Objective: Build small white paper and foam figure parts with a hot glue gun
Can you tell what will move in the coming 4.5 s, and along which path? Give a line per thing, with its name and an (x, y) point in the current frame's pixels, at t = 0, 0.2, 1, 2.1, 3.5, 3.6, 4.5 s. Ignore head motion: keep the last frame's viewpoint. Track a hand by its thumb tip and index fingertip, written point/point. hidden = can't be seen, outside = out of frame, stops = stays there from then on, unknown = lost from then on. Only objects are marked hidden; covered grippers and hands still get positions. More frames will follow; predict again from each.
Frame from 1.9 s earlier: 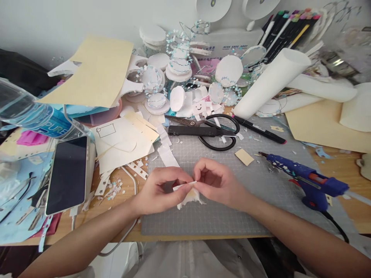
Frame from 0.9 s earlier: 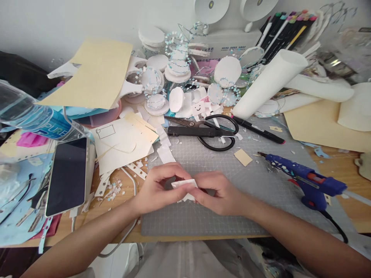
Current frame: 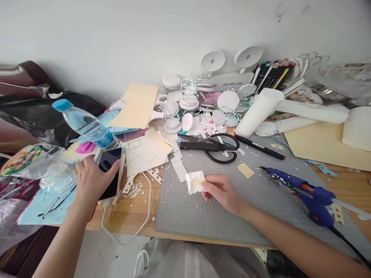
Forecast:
left hand: (119, 161)/(94, 157) (124, 155)/(103, 154) (127, 153)/(103, 149) (193, 181)/(187, 195) (191, 174)/(195, 182) (194, 178)/(198, 179) (196, 178)/(195, 181)
right hand: (200, 182)/(209, 198) (198, 184)/(208, 199) (204, 180)/(209, 197) (200, 187)/(209, 191) (196, 187)/(196, 193) (198, 191)/(205, 196) (199, 179)/(201, 180)

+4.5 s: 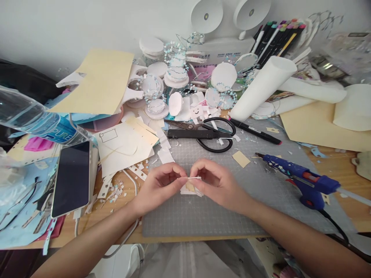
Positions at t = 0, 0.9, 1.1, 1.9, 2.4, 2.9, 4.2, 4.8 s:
small white paper piece with tan square: (191, 187) (190, 174) (189, 172) (191, 180) (191, 180) (197, 196) (195, 195) (194, 193)
blue hot glue gun: (301, 176) (301, 176) (301, 176) (301, 176) (301, 176) (301, 176) (232, 185) (233, 186)
left hand: (188, 179)/(187, 182) (183, 172)/(184, 172) (181, 171)/(180, 171) (182, 177)/(186, 175) (185, 176)/(187, 164) (193, 193)/(187, 178) (193, 204)/(196, 191) (193, 204)/(195, 191)
right hand: (192, 180)/(194, 180) (195, 171)/(197, 171) (197, 169)/(196, 168) (199, 173)/(200, 175) (199, 180)/(204, 175) (316, 207)/(326, 209) (235, 190)/(242, 187) (236, 191)/(242, 187)

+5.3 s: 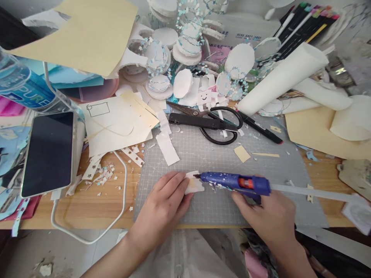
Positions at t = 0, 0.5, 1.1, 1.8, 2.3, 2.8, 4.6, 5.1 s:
blue hot glue gun: (238, 182) (245, 202) (242, 198) (242, 184) (255, 182) (281, 180) (315, 188) (315, 188)
left hand: (189, 194)/(193, 181) (186, 190)/(193, 183) (187, 190)/(194, 182) (189, 196)/(198, 178) (187, 199)/(198, 179) (164, 208)/(178, 217) (131, 203)/(200, 217) (123, 206)/(205, 233)
right hand: (240, 186)/(242, 184) (241, 201)/(247, 196) (239, 199)/(244, 195) (241, 187)/(245, 184) (247, 187)/(254, 190) (263, 182)/(275, 192) (192, 250)/(198, 240) (207, 236)/(201, 239)

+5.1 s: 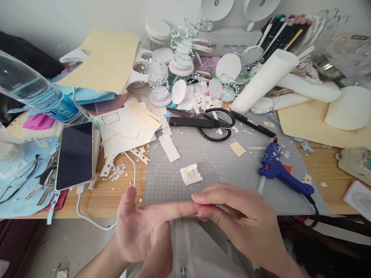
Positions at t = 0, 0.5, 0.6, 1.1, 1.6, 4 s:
left hand: (135, 190)/(200, 209) (148, 183)/(187, 194) (147, 187)/(183, 192) (155, 184)/(205, 202) (144, 193)/(201, 199) unknown
right hand: (199, 207)/(192, 205) (217, 195)/(208, 193) (222, 197)/(214, 186) (213, 200)/(202, 205) (233, 183)/(236, 191) (192, 201)/(192, 207)

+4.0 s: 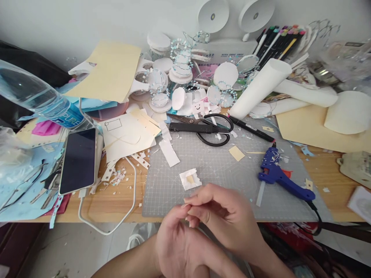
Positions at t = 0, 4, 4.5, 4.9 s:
right hand: (189, 206)/(189, 212) (210, 178)/(204, 178) (222, 173)/(226, 181) (230, 189)/(232, 205)

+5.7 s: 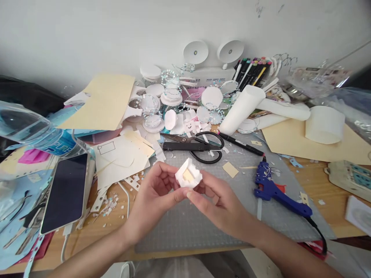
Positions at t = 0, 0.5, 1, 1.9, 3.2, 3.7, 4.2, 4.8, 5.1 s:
small white paper piece with tan square: (188, 175) (185, 180) (182, 182) (184, 189) (185, 193) (186, 192) (187, 190) (189, 192) (183, 195)
left hand: (191, 188)/(179, 175) (186, 184)/(185, 185) (186, 187)/(183, 185) (187, 195)/(185, 190) (188, 197)/(184, 215) (192, 200)/(187, 214) (192, 197)/(187, 213) (185, 189)/(188, 210) (183, 188)/(184, 202)
right hand: (188, 192)/(187, 194) (193, 190)/(198, 206) (195, 190)/(199, 206) (191, 199)/(195, 212) (192, 204)/(193, 221) (188, 207)/(195, 221) (189, 206)/(203, 213) (188, 209)/(203, 214) (192, 204)/(196, 206)

